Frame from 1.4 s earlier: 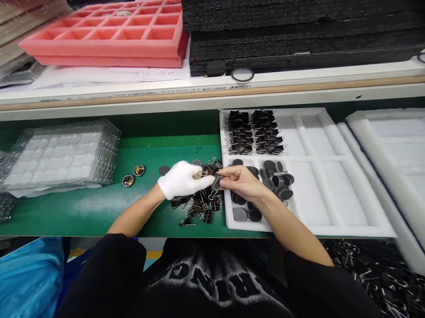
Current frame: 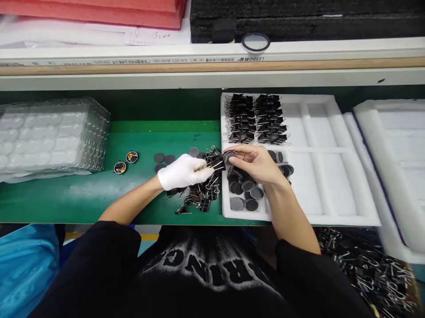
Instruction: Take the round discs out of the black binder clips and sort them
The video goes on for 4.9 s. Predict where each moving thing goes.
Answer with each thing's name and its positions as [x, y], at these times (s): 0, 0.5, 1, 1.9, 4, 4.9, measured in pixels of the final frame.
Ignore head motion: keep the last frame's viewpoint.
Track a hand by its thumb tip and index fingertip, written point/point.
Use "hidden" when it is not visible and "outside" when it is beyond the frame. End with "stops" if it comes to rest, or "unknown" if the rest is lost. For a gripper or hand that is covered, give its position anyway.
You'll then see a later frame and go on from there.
dark round disc stack: [230, 158] [229, 152] [264, 139] [230, 164] [182, 139] [206, 143]
black binder clip: [217, 163] [223, 156] [252, 149] hidden [189, 140] [216, 143]
black binder clip: hidden hidden hidden [214, 159] [177, 141] [196, 140]
left hand: [212, 169]/[194, 174] [211, 165]/[201, 172] [210, 155]/[198, 159] [209, 158]/[198, 165] [169, 120]/[168, 116] [192, 119]/[180, 140]
right hand: [226, 159]/[223, 152] [227, 154]/[227, 145] [261, 135]/[255, 139] [223, 168]/[221, 162] [184, 146]/[179, 138] [201, 148]/[204, 148]

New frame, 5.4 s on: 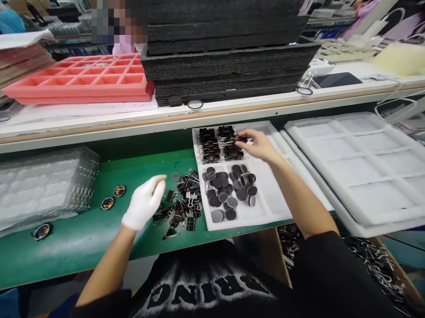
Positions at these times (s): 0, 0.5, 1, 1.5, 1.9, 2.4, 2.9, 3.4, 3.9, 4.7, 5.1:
dark round disc stack: [242, 139] [242, 133] [243, 129] stops
black binder clip: [214, 149] [233, 137] [247, 128] stops
black binder clip: [237, 139] [238, 133] [239, 129] stops
round metal case with gold interior: [120, 191] [120, 191] [120, 191] [120, 194] [135, 182] [178, 189] [194, 167] [199, 168] [193, 180] [195, 172] [194, 177]
dark grey round disc: hidden hidden hidden hidden [226, 167] [180, 184] [193, 165] [199, 166] [193, 179] [195, 170] [194, 176]
black binder clip: hidden hidden hidden hidden hidden hidden hidden [189, 181] [181, 170] [181, 177] [185, 179]
left hand: [164, 183]/[168, 179] [157, 241]/[165, 225] [149, 240]/[155, 226] [126, 197]/[118, 188] [142, 186]/[136, 183] [183, 191]/[178, 183] [176, 182]/[176, 173] [186, 180]/[179, 186] [176, 173]/[171, 180] [181, 182]/[176, 186] [184, 185]/[181, 189]

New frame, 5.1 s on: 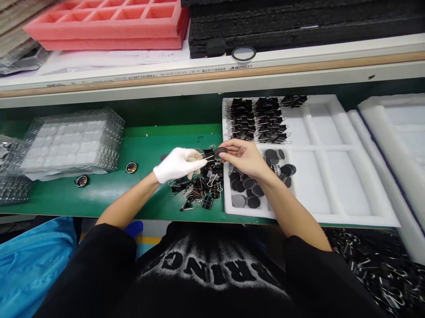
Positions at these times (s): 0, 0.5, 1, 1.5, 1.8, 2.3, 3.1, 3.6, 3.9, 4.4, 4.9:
round metal case with gold interior: [220, 155] [226, 150] [242, 140] [232, 155] [217, 164] [205, 160] [188, 141] [180, 142] [178, 142] [178, 143] [181, 140]
dark grey round disc: [220, 153] [226, 148] [240, 137] [229, 152] [217, 162] [213, 157] [191, 140] [184, 143] [183, 144] [182, 144] [186, 140]
black binder clip: [209, 155] [216, 152] [235, 147] [237, 169] hidden hidden hidden [184, 139] [183, 140] [182, 141] [185, 140]
black binder clip: hidden hidden hidden [209, 164] [207, 158] [196, 156] [173, 145] [175, 144] [175, 145] [176, 146] [174, 138]
left hand: [208, 161]/[203, 166] [209, 162]/[205, 163] [209, 178]/[199, 179] [206, 160]/[192, 173] [205, 160]/[196, 168] [199, 162]/[186, 167] [166, 115]/[164, 124] [165, 123]/[163, 128] [164, 124]/[162, 129] [169, 126]/[164, 128] [172, 122]/[178, 138]
right hand: [217, 155]/[218, 148] [221, 150]/[222, 144] [237, 136]/[238, 137] [223, 154]/[223, 152] [211, 168]/[212, 162] [207, 161]/[206, 154] [192, 148]/[187, 138] [186, 149]/[180, 140] [185, 150]/[179, 141] [182, 151]/[177, 142] [177, 134]/[183, 141]

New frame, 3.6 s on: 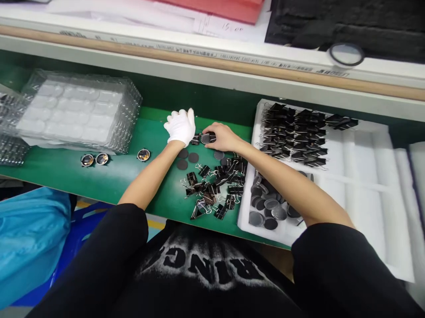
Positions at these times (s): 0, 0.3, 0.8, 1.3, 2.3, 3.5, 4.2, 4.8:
round metal case with gold interior: [205, 139] [204, 139] [202, 140] [219, 143] [355, 124] [357, 131] hidden hidden
dark grey round disc: [205, 139] [204, 139] [202, 140] [217, 141] [343, 123] hidden hidden hidden
black binder clip: [212, 138] [211, 138] [208, 139] [231, 148] [364, 128] [368, 132] hidden hidden
black binder clip: [195, 139] [195, 140] [195, 140] [210, 139] [343, 122] [347, 128] hidden hidden
round metal case with gold interior: [143, 155] [143, 155] [143, 155] [143, 155] [143, 155] [165, 152] [238, 168] [242, 177]
dark grey round disc: hidden hidden hidden hidden hidden [319, 191] [255, 172] [242, 174]
left hand: [190, 112]/[184, 116] [188, 113]/[183, 117] [192, 115]/[184, 116] [206, 116]/[205, 135] [169, 198]/[175, 188] [173, 153]/[166, 139] [247, 182]/[250, 154] [241, 176]/[247, 159]
right hand: [206, 147]/[201, 135] [205, 147]/[200, 136] [201, 147]/[197, 135] [211, 133]/[213, 141] [340, 126]/[341, 120] [321, 190]/[320, 188] [267, 182]/[260, 183] [244, 185]/[244, 166]

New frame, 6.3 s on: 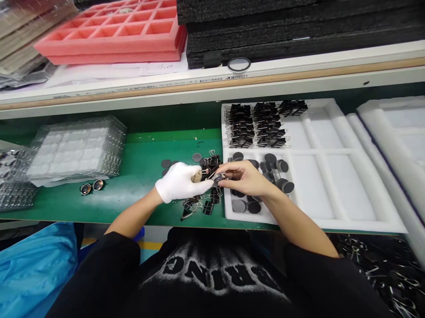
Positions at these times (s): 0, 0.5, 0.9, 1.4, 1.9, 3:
round metal case with gold interior: [220, 180] [223, 164] [222, 164] [226, 168] [215, 176] [211, 168]
dark grey round disc: [220, 179] [223, 163] [222, 162] [226, 166] [215, 176] hidden
black binder clip: [211, 170] [212, 165] [213, 166] [222, 171] hidden [217, 174]
left hand: [208, 181]/[190, 182] [204, 173]/[188, 180] [202, 170]/[194, 179] [201, 164]/[195, 173] [211, 162]/[211, 157] [204, 128]/[212, 139]
right hand: [217, 186]/[214, 177] [221, 167]/[220, 161] [221, 167]/[220, 160] [223, 172]/[219, 167] [210, 182]/[206, 175] [205, 175]/[207, 179]

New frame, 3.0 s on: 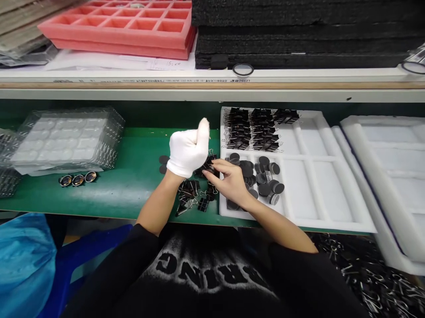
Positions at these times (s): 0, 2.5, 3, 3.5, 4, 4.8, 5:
round metal case with gold interior: [210, 165] [284, 122] hidden hidden hidden hidden hidden
black binder clip: [214, 171] [290, 123] hidden hidden hidden hidden hidden
black binder clip: [207, 163] [278, 122] hidden hidden hidden hidden hidden
round metal case with gold interior: [91, 177] [91, 177] [91, 177] [135, 177] [169, 164] [212, 163] [227, 152]
dark grey round disc: hidden hidden [279, 171] [273, 164] [219, 161] [215, 163] [228, 152]
left hand: [208, 124]/[214, 136] [131, 184]/[126, 173] [72, 179]/[67, 176] [142, 178]/[135, 173] [176, 170]/[166, 159] [209, 169]/[206, 150] [199, 163]/[189, 165]
right hand: [204, 171]/[205, 174] [292, 140]/[295, 134] unknown

